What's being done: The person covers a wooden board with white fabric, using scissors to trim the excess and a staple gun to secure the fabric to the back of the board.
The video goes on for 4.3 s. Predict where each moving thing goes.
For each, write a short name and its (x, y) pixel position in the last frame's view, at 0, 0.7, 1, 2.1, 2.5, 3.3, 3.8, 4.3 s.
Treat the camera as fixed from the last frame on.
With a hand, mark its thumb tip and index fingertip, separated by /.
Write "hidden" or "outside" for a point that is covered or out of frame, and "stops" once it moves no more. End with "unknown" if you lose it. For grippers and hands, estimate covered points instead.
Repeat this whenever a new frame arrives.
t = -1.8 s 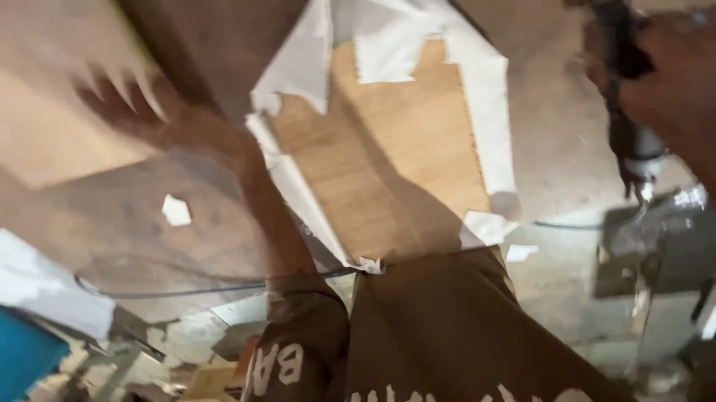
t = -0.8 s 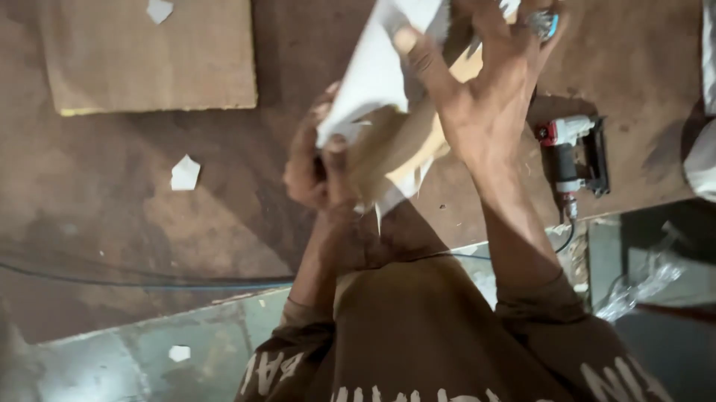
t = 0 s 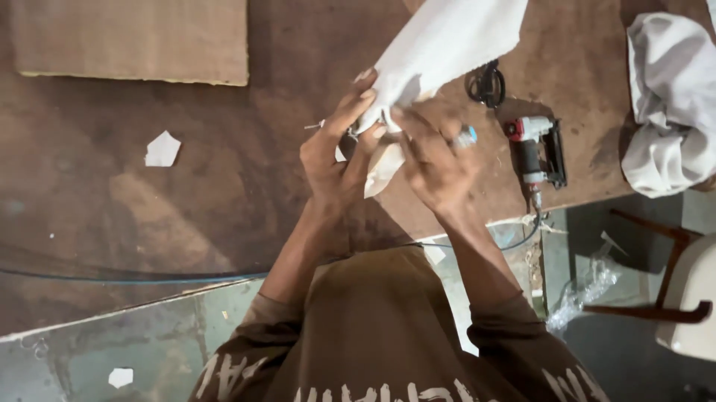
wooden board covered with white fabric: (431, 73) (447, 47) (439, 57) (452, 85) (441, 82) (434, 85) (401, 134) (447, 90)
pneumatic staple gun: (537, 151) (537, 151) (537, 151) (536, 136) (465, 181) (460, 160) (502, 163) (502, 163)
left hand: (381, 124)/(372, 92) (404, 128)/(363, 70) (390, 119)/(385, 79) (410, 133)/(407, 63) (392, 137)/(396, 60) (398, 126)/(374, 53) (353, 203)/(331, 153) (489, 30)/(471, 6)
right hand: (391, 131)/(401, 109) (387, 132)/(396, 121) (382, 149)/(388, 141) (514, 155)/(550, 144) (463, 205)/(441, 177) (475, 183)/(481, 152) (474, 106)/(456, 105) (494, 70)/(464, 63)

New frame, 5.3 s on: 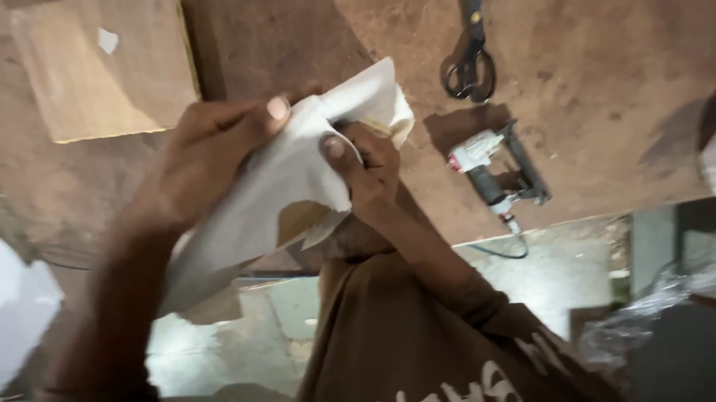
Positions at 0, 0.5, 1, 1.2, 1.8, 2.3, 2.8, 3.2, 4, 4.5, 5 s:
wooden board covered with white fabric: (293, 184) (291, 236) (265, 257) (270, 254) (276, 252) (272, 228) (284, 215) (293, 214) (257, 274) (280, 236) (284, 225)
pneumatic staple gun: (496, 170) (496, 170) (480, 180) (480, 174) (422, 161) (403, 152) (453, 169) (453, 169) (453, 169) (471, 150) (375, 135)
left hand: (276, 109)/(305, 104) (319, 153)/(316, 116) (304, 156)/(287, 115) (308, 154)/(288, 118) (306, 155)/(287, 109) (300, 134)/(260, 88) (309, 118)/(296, 109) (271, 100)/(314, 88) (235, 177)/(209, 129) (272, 161)/(241, 108) (269, 151)/(234, 97)
right hand: (333, 144)/(329, 158) (359, 144)/(342, 139) (431, 194)/(467, 184) (453, 197)/(489, 169) (397, 202)/(389, 189) (392, 190)/(388, 187) (371, 168)/(355, 155) (315, 142)/(305, 126) (282, 163)/(300, 132) (452, 163)/(485, 138) (375, 160)/(368, 150)

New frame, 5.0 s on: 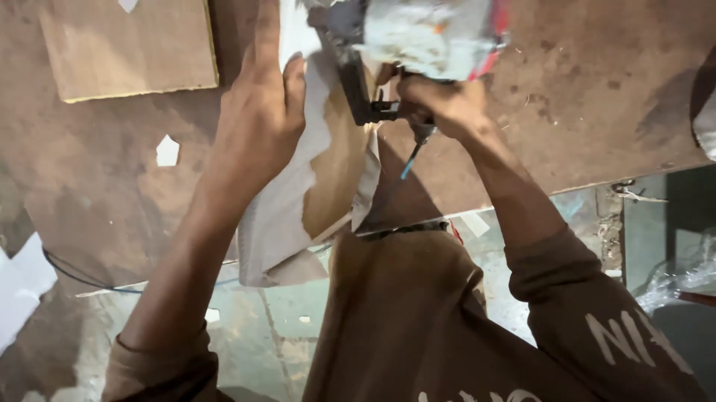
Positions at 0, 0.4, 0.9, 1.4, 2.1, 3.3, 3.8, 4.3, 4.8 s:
wooden board covered with white fabric: (319, 151) (319, 157) (327, 155) (371, 155) (371, 156) (340, 157) (333, 166) (339, 151) (284, 118)
pneumatic staple gun: (408, 47) (386, 72) (422, 97) (487, 103) (487, 103) (454, 90) (400, 107) (426, 117) (543, 133)
left hand: (300, 66)/(262, 0) (302, 84)/(257, 0) (309, 99)/(258, 13) (359, 31)/(384, 37) (292, 84)/(314, 48) (282, 125)/(257, 79) (295, 134)/(258, 71) (292, 147)/(242, 72) (229, 110)/(164, 25)
right hand: (405, 87)/(397, 77) (396, 114)/(383, 102) (424, 128)/(418, 92) (450, 96)/(397, 116) (359, 85)/(334, 96) (432, 129)/(430, 125) (388, 148)/(374, 135) (418, 147)/(415, 137) (535, 149)/(537, 130)

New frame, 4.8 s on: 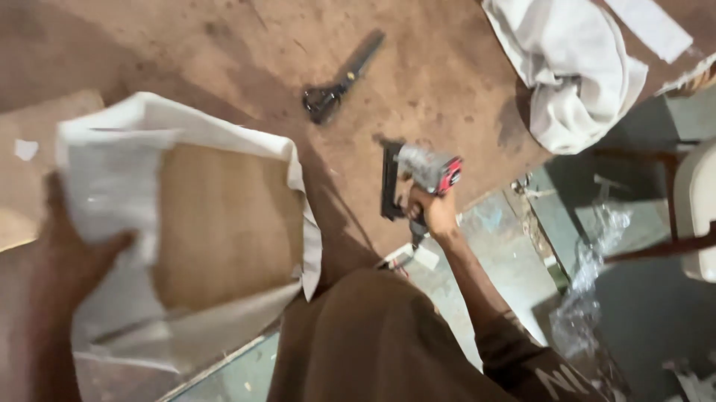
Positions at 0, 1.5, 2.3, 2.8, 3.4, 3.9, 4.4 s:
wooden board covered with white fabric: (196, 229) (196, 225) (226, 185) stops
pneumatic staple gun: (420, 179) (309, 106) (320, 90) stops
left hand: (129, 240)/(43, 181) (147, 316)/(168, 305) unknown
right hand: (411, 194)/(407, 180) (270, 147)/(268, 122) (88, 155)/(80, 123) (113, 167)/(111, 136) (138, 184)/(136, 161) (151, 183)/(149, 162) (176, 181)/(192, 162)

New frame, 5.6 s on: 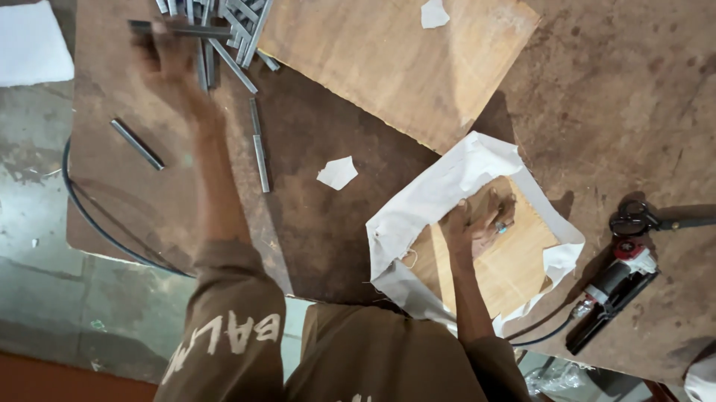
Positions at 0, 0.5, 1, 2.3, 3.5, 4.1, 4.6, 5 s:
wooden board covered with white fabric: (475, 240) (475, 240) (475, 240) (475, 240) (537, 299) (593, 388) stops
pneumatic staple gun: (613, 288) (613, 288) (613, 288) (613, 288) (613, 288) (624, 323) (654, 373) outside
small bunch of staple strips: (181, 30) (261, 32) (236, 130) (252, 89) (443, 214) (432, 283) (624, 390) outside
left hand: (169, 36)/(173, 30) (270, 38)/(263, 30) (242, 135)/(221, 126) (251, 94)/(226, 86) (458, 227)/(441, 203) (451, 286)/(444, 270) (631, 386)/(640, 371) outside
right hand: (462, 197)/(495, 189) (446, 201)/(455, 190) (459, 192)/(482, 188) (440, 199)/(473, 198) (564, 336)/(564, 320) (605, 353)/(613, 352) outside outside

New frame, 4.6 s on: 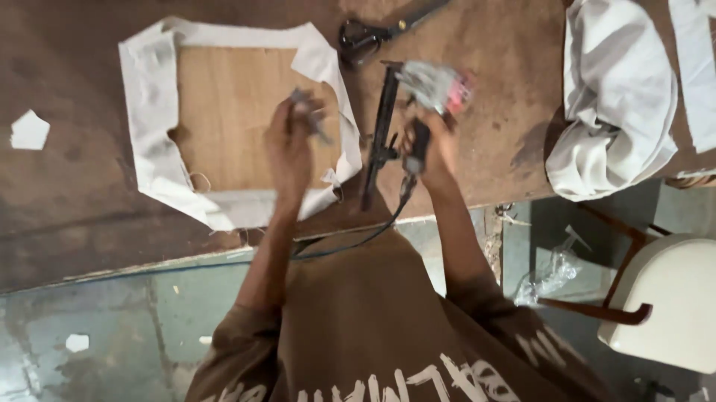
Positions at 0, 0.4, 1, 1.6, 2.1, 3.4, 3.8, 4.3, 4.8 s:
pneumatic staple gun: (414, 112) (416, 134) (448, 118) (467, 60) (383, 77) (490, 107) (422, 132) (411, 110) (398, 134)
small bunch of staple strips: (310, 115) (359, 43) (341, 62) hidden hidden hidden hidden hidden hidden
left hand: (300, 103)/(308, 87) (356, 38)/(366, 26) (347, 71)/(352, 51) (172, 139)/(226, 105) (213, 138)/(249, 111) (202, 115)/(254, 98) (291, 100)/(343, 83) (354, 181)/(344, 163) (361, 163)/(355, 155)
right hand: (426, 114)/(418, 123) (452, 154)/(418, 155) (455, 151)/(418, 161) (482, 79)/(452, 98) (391, 97)/(355, 91) (510, 125)/(497, 82) (446, 150)/(430, 117) (414, 127)/(423, 97) (380, 153)/(360, 149)

